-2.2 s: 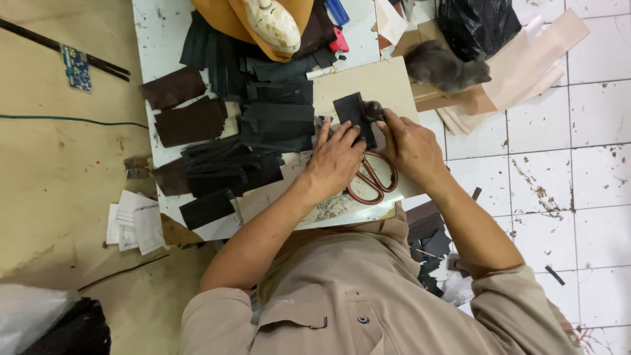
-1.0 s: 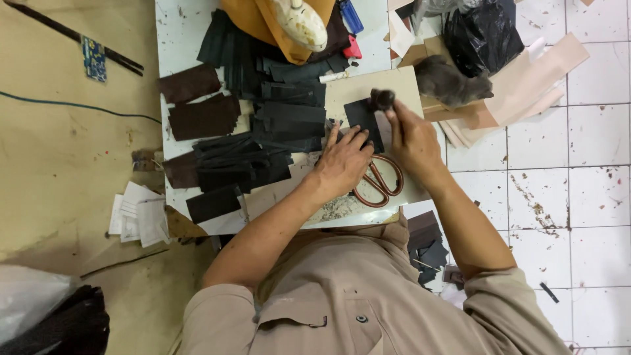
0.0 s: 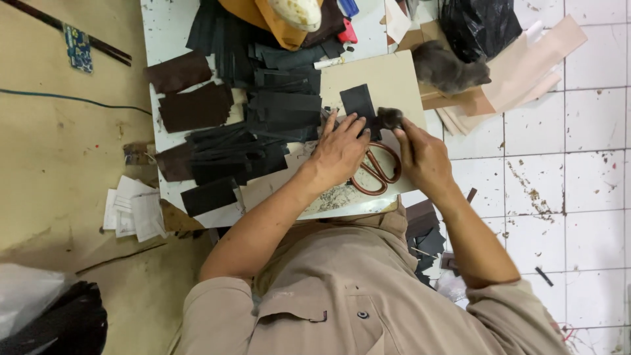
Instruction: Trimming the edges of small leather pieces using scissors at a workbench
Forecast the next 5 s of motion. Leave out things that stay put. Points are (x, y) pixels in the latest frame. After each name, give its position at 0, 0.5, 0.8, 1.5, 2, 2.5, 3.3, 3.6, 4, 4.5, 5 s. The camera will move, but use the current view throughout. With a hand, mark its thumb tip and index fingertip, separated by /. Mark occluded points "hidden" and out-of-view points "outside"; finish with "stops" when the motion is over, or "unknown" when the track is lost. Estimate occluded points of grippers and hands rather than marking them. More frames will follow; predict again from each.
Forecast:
black-handled ball-peen hammer: (398, 126) (396, 136) (409, 113) (411, 104) stops
copper-handled scissors: (367, 164) (367, 164) (367, 164) (364, 164) (366, 150) (367, 190) (363, 200) (361, 201) (347, 203) (348, 186) (351, 227)
black leather piece: (360, 110) (361, 109) (368, 116) (346, 102) (316, 169) (289, 213) (287, 226) (302, 228) (308, 223) (309, 236) (310, 232)
left hand: (367, 147)/(369, 133) (365, 147)/(369, 134) (368, 125)/(379, 121) (385, 117)/(390, 121) (312, 143)/(313, 138) (280, 191)/(282, 184) (282, 203)/(282, 203) (298, 205)/(297, 209) (304, 203)/(301, 202) (303, 198)/(306, 179) (303, 203)/(308, 178)
right hand: (396, 132)/(397, 118) (394, 141)/(396, 127) (405, 120)/(410, 107) (393, 147)/(395, 140) (375, 174)/(373, 144) (379, 209)/(370, 172) (376, 217)/(361, 183) (371, 213)/(364, 184) (320, 208)/(326, 194) (326, 194)/(337, 189) (339, 232)/(345, 228)

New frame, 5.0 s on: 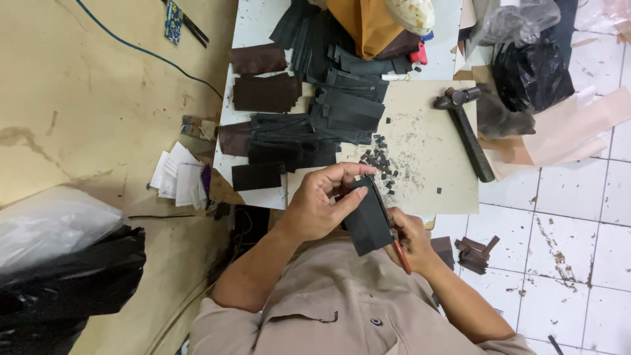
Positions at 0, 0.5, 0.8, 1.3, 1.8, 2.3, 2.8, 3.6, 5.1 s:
copper-handled scissors: (392, 229) (391, 231) (402, 210) (419, 172) (420, 172) (417, 177) (413, 183) (439, 212) (412, 189)
black leather piece: (367, 217) (370, 213) (367, 203) (354, 115) (351, 108) stops
black leather piece: (257, 177) (257, 177) (257, 177) (257, 177) (257, 177) (271, 175) (361, 206) (378, 209) (379, 203)
left hand: (363, 190)/(373, 168) (366, 187)/(376, 168) (360, 179)/(363, 169) (327, 104)/(325, 102) (268, 123)/(263, 119) (271, 169)/(266, 165) (359, 192)/(358, 184) (371, 185)/(371, 185) (373, 189)/(377, 150)
right hand: (377, 232)/(383, 230) (382, 232)/(381, 231) (384, 215)/(386, 216) (409, 171)/(403, 179) (409, 172)/(404, 177) (404, 176)/(401, 181) (380, 190)/(391, 178) (446, 219)/(442, 200) (384, 183)/(396, 178)

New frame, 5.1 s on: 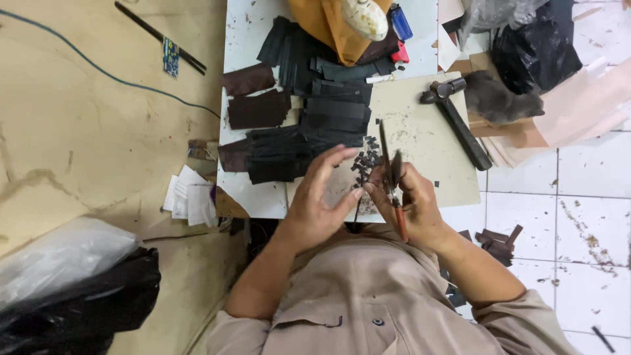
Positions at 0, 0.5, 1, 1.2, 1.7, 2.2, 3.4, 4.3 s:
copper-handled scissors: (392, 187) (406, 194) (401, 225) (402, 226) (400, 223) (400, 203) (424, 168) (387, 183)
black leather piece: (359, 204) (364, 216) (369, 211) (371, 210) (371, 208) (362, 208) (338, 122) (338, 122)
black leather piece: (276, 169) (276, 169) (276, 169) (276, 169) (276, 169) (276, 169) (282, 166) (327, 206)
left hand: (355, 191)/(352, 154) (364, 191)/(369, 174) (367, 190)/(373, 173) (367, 189)/(372, 172) (368, 188)/(374, 173) (352, 186)/(353, 181) (281, 165)/(281, 159) (332, 194)/(330, 189)
right hand: (365, 184)/(375, 178) (383, 200)/(384, 199) (387, 227)/(391, 226) (384, 230)/(389, 225) (385, 225)/(388, 226) (385, 209)/(391, 215) (412, 169)/(409, 173) (363, 192)/(365, 179)

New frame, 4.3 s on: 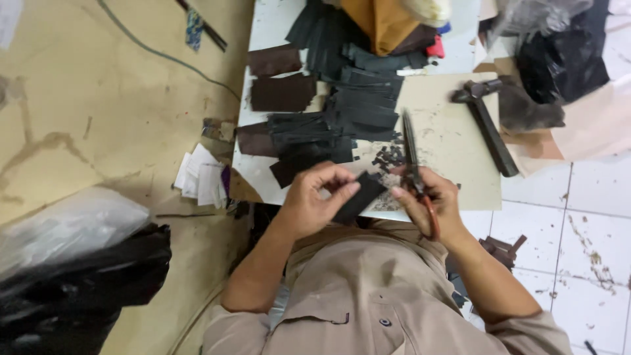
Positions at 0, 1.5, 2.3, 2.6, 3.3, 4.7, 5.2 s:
copper-handled scissors: (416, 180) (459, 204) (425, 195) (427, 219) (428, 228) (456, 184) (458, 185)
black leather piece: (357, 198) (405, 206) (400, 215) (400, 208) (402, 207) (304, 107) (369, 111)
left hand: (358, 186)/(357, 181) (394, 188)/(391, 194) (394, 196)/(396, 187) (393, 184)/(400, 167) (394, 187)/(402, 173) (277, 90)/(272, 82) (348, 94)/(346, 89)
right hand: (389, 187)/(392, 174) (456, 218)/(470, 204) (404, 188)/(415, 191) (414, 225)/(410, 224) (412, 230)/(415, 229) (444, 184)/(439, 189) (447, 186)/(440, 189)

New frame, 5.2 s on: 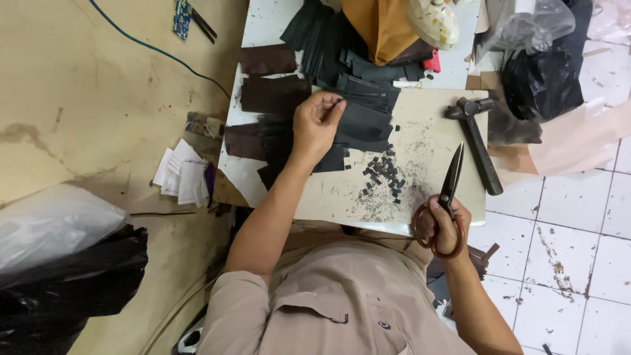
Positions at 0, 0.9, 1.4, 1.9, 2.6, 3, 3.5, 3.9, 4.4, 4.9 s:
copper-handled scissors: (445, 202) (429, 216) (457, 227) (471, 230) (478, 232) (444, 225) (422, 243) (422, 241) (417, 202) (419, 169)
black leather piece: (271, 175) (300, 173) (364, 218) (375, 222) (388, 221) (385, 225) (388, 226) (388, 222) (374, 206) (418, 152)
left hand: (343, 104)/(341, 99) (296, 167)/(290, 163) (360, 198)/(360, 191) (376, 201)/(375, 201) (383, 200)/(384, 203) (384, 206)/(390, 193) (382, 203)/(392, 180) (381, 203)/(392, 186) (373, 187)/(377, 177) (437, 136)/(440, 134)
right hand: (434, 202)/(427, 205) (413, 213)/(412, 216) (429, 224)/(435, 204) (440, 223)/(441, 202) (401, 215)/(411, 203) (391, 195)/(401, 194) (393, 248)/(399, 245) (391, 241)/(395, 238) (397, 214)/(400, 191) (462, 161)/(467, 150)

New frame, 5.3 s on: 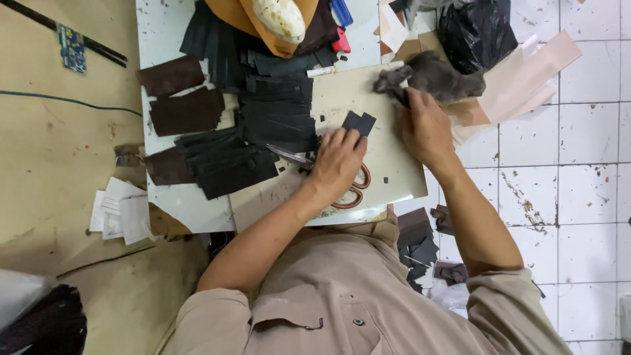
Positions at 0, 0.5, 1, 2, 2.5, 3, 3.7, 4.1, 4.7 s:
black-handled ball-peen hammer: (401, 94) (383, 128) (379, 143) (374, 151) (374, 149) (377, 111) (380, 100) (379, 102) (385, 120)
copper-handled scissors: (315, 165) (315, 165) (315, 165) (315, 165) (315, 165) (315, 165) (315, 165) (315, 165) (313, 181)
black leather piece: (355, 131) (351, 134) (350, 135) (349, 130) (354, 129) (355, 132) (277, 131) (279, 133) (277, 127)
left hand: (360, 156)/(365, 146) (369, 162)/(365, 145) (372, 172)/(360, 156) (361, 165)/(351, 154) (339, 129)/(344, 114) (356, 123)/(348, 105) (261, 126)/(251, 122) (259, 129)/(250, 130) (266, 155)/(270, 147)
right hand: (401, 111)/(405, 89) (391, 143)/(390, 123) (387, 156)/(385, 137) (380, 162)/(375, 143) (379, 159)/(375, 140) (381, 122)/(382, 105) (384, 112)/(390, 94) (384, 112)/(390, 94) (333, 199)/(328, 169)

